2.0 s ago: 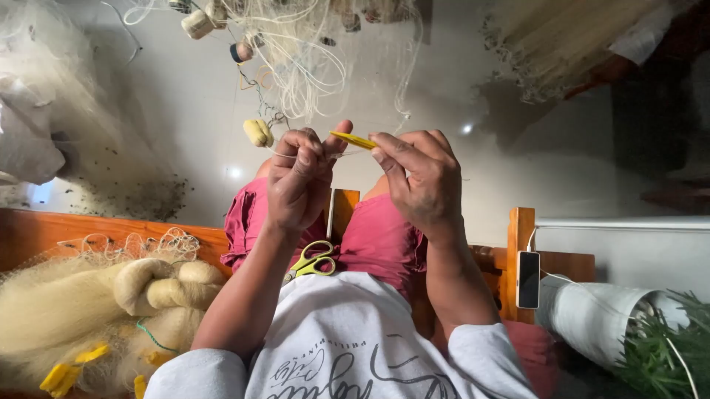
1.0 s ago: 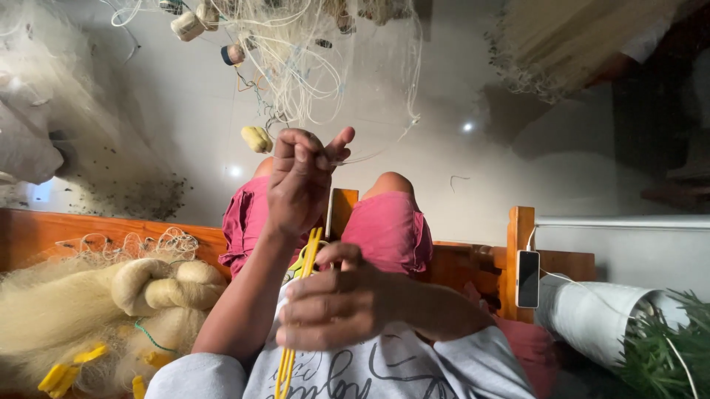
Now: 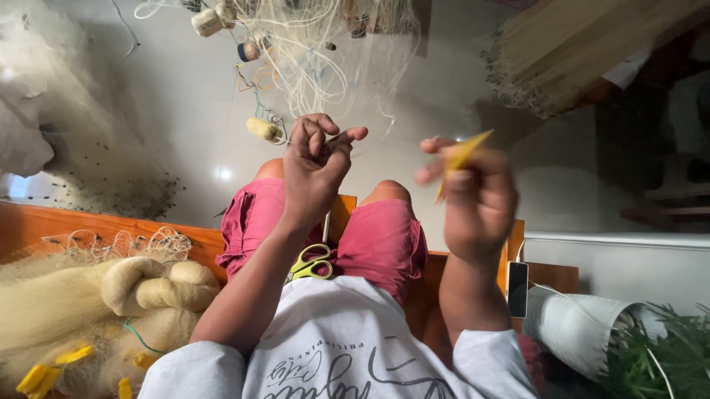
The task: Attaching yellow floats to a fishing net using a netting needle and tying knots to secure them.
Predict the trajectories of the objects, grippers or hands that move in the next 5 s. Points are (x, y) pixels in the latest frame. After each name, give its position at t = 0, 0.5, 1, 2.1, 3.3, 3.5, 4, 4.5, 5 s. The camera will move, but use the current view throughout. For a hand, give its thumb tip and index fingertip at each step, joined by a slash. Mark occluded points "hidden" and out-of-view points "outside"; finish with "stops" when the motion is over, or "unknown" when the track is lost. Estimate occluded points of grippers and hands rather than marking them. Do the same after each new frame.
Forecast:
yellow netting needle: (463, 158) (401, 130) (374, 220) (530, 300) (383, 306) (424, 154) (357, 134) (550, 184) (379, 235)
yellow oval float: (263, 129) (263, 139) (268, 137) (270, 131) (249, 131) (241, 120) (264, 124) (273, 117) (274, 122)
clear fishing net with white cord: (316, 58) (317, 65) (328, 70) (323, 72) (308, 61) (302, 61) (319, 57) (338, 65) (348, 71)
left hand: (343, 148)/(318, 155) (348, 167)/(314, 166) (335, 165)/(315, 164) (333, 167)/(313, 168) (314, 147)/(305, 154) (295, 126)/(295, 146) (321, 133)/(312, 148) (321, 130)/(322, 143) (322, 146)/(315, 159)
right hand: (458, 173)/(451, 157) (382, 141)/(367, 154) (374, 219)/(366, 209) (541, 315)/(545, 301) (383, 342)/(362, 316) (397, 163)/(387, 148) (350, 146)/(362, 107) (557, 201)/(541, 172) (379, 251)/(365, 252)

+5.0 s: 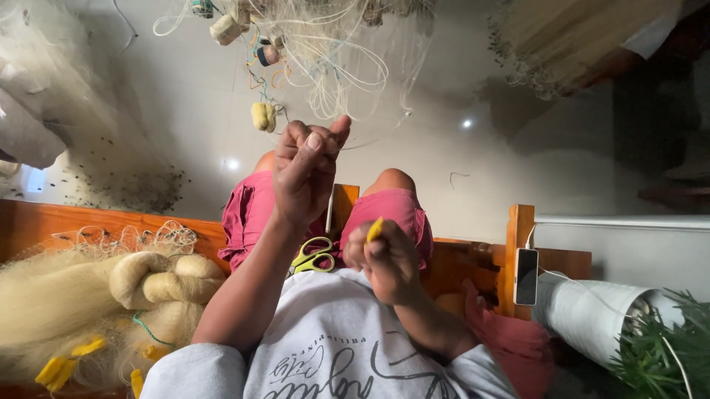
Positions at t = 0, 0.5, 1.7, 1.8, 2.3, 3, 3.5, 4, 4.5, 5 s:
yellow netting needle: (375, 231) (331, 157) (374, 148) (377, 159) (378, 138) (364, 207) (457, 141) (387, 184) (345, 184) (308, 114)
yellow oval float: (263, 115) (216, 122) (229, 113) (232, 116) (240, 119) (265, 123) (199, 114) (165, 107) (175, 104) (200, 110)
clear fishing net with white cord: (338, 58) (304, 56) (290, 45) (291, 45) (302, 46) (303, 46) (285, 50) (284, 44) (292, 42) (283, 35)
left hand: (314, 139)/(307, 152) (269, 151)/(254, 161) (266, 147)/(287, 137) (272, 149)/(291, 137) (288, 160)/(300, 144) (319, 162)/(321, 149) (244, 156)/(250, 151) (197, 152)/(206, 156) (226, 138)/(221, 155) (235, 123)/(239, 151)
right hand: (375, 248)/(362, 249) (341, 173)/(332, 154) (379, 167)/(369, 153) (386, 174)/(373, 160) (356, 145)/(343, 136) (362, 240)/(359, 212) (456, 142)/(463, 130) (374, 193)/(377, 183) (338, 209)/(308, 175) (278, 129)/(277, 118)

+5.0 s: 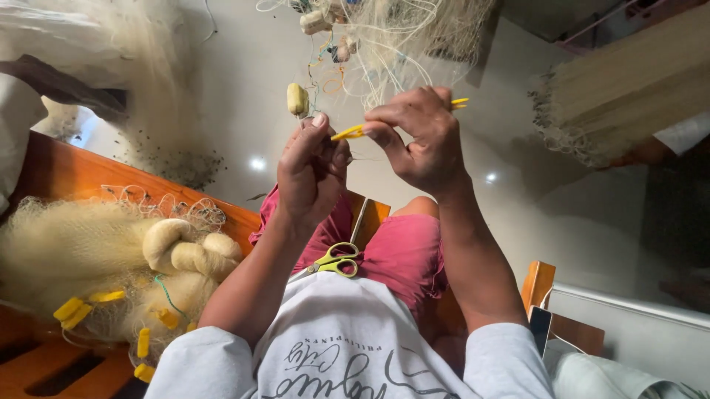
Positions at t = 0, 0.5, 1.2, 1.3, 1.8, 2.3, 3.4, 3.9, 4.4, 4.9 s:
yellow netting needle: (394, 122) (544, 184) (549, 139) (530, 77) (442, 85) (434, 80) (537, 180) (521, 268) (414, 164) (388, 153)
yellow oval float: (297, 100) (298, 104) (286, 107) (287, 108) (297, 115) (308, 117) (284, 110) (281, 103) (297, 101) (321, 112)
clear fishing net with white cord: (386, 53) (376, 59) (367, 60) (369, 63) (378, 65) (388, 67) (366, 59) (367, 54) (380, 57) (390, 56)
left hand: (322, 117)/(318, 142) (321, 153)/(321, 154) (314, 158)/(312, 161) (316, 159)/(314, 162) (326, 168)/(324, 167) (336, 170)/(332, 169) (320, 156)/(317, 155) (315, 152)/(310, 146) (302, 144)/(315, 148) (297, 134)/(340, 161)
right hand: (365, 129)/(364, 120) (568, 195)/(517, 157) (492, 149)/(455, 137) (484, 74)/(450, 52) (444, 25)/(471, 49) (440, 24)/(470, 48) (512, 167)/(493, 153) (479, 261)/(457, 255) (433, 167)/(402, 145) (384, 156)/(394, 135)

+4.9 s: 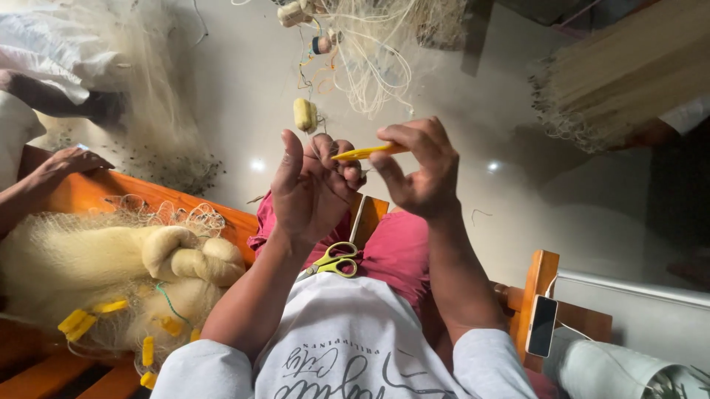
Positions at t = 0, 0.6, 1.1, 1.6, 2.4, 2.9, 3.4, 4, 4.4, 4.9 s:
yellow netting needle: (375, 152) (439, 189) (445, 323) (524, 294) (353, 110) (492, 162) (403, 236) (362, 150) (340, 148) (532, 208)
yellow oval float: (305, 114) (293, 110) (290, 108) (275, 94) (247, 94) (273, 102) (247, 95) (226, 111) (238, 107) (255, 98)
clear fishing net with white cord: (372, 53) (373, 54) (379, 53) (380, 51) (363, 42) (360, 47) (339, 39) (329, 48) (336, 45) (351, 44)
left hand: (283, 137)/(328, 162) (338, 160)/(326, 152) (335, 164)/(320, 160) (336, 143)/(305, 143) (271, 132)/(269, 143) (318, 135)/(307, 148) (299, 137)/(277, 143) (325, 183)/(271, 158) (272, 151)/(278, 153) (310, 134)/(288, 146)
right hand: (371, 156)/(380, 133) (433, 206)/(422, 197) (421, 326)/(400, 307) (478, 285)/(452, 287) (356, 108)/(351, 109) (485, 135)/(461, 120) (387, 241)/(383, 228) (376, 152)/(371, 138) (343, 154)/(348, 131) (513, 205)/(474, 185)

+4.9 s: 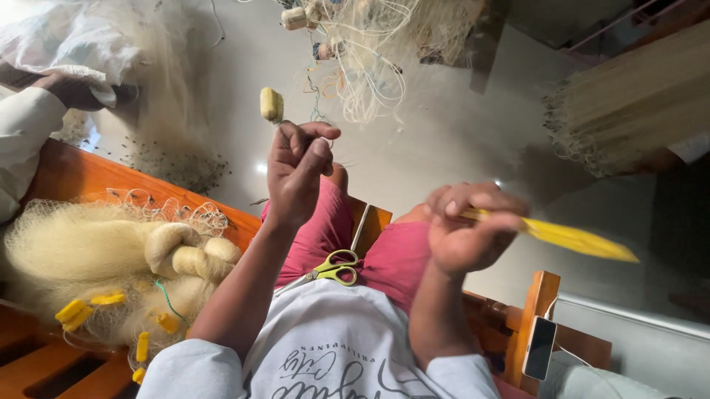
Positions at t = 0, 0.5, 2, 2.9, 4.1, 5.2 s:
yellow netting needle: (538, 229) (352, 268) (470, 301) (382, 127) (368, 260) (403, 164)
yellow oval float: (271, 104) (266, 107) (254, 127) (310, 103) (289, 125) (319, 114)
clear fishing net with white cord: (368, 58) (377, 64) (349, 71) (377, 51) (370, 75) (407, 75)
left hand: (322, 142)/(299, 152) (306, 146)/(291, 159) (321, 161)/(288, 177) (376, 136)/(341, 151) (357, 156)/(322, 166) (331, 156)/(332, 156)
right hand: (519, 225)/(482, 203) (338, 254)/(329, 242) (417, 272)/(388, 232) (377, 139)/(387, 108) (352, 257)/(361, 278) (409, 153)/(418, 157)

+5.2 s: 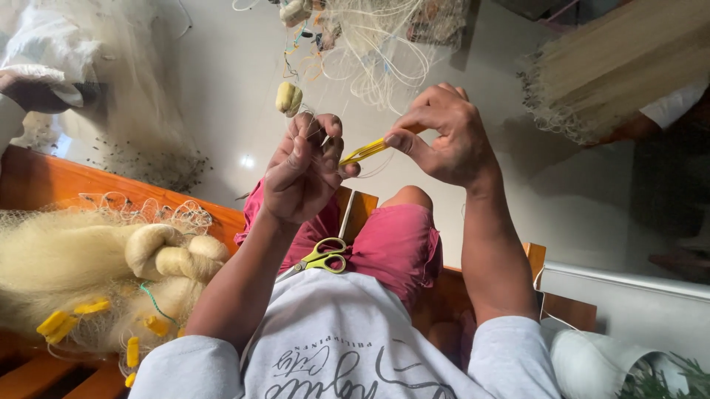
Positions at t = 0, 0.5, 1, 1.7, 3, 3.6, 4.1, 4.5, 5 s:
yellow netting needle: (379, 145) (353, 157) (521, 248) (609, 246) (350, 126) (518, 124) (382, 155) (500, 95) (446, 37)
yellow oval float: (288, 99) (293, 92) (295, 95) (261, 99) (268, 86) (286, 91) (269, 96) (279, 103) (285, 102)
clear fishing net with white cord: (377, 51) (384, 38) (382, 51) (355, 56) (354, 35) (347, 43) (340, 48) (360, 58) (369, 61)
left hand: (305, 142)/(306, 143) (337, 147)/(315, 141) (325, 145)/(322, 140) (295, 167)/(287, 157) (291, 109)/(293, 145) (311, 141)/(312, 148) (295, 145)/(291, 150) (301, 150)/(301, 153) (306, 149)/(303, 156)
right hand: (384, 133)/(395, 137) (360, 190)/(372, 121) (515, 253)/(499, 212) (685, 253)/(653, 253) (354, 126)/(352, 121) (505, 126)/(475, 121) (378, 181)/(379, 149) (428, 109)/(404, 93) (412, 11)/(418, 55)

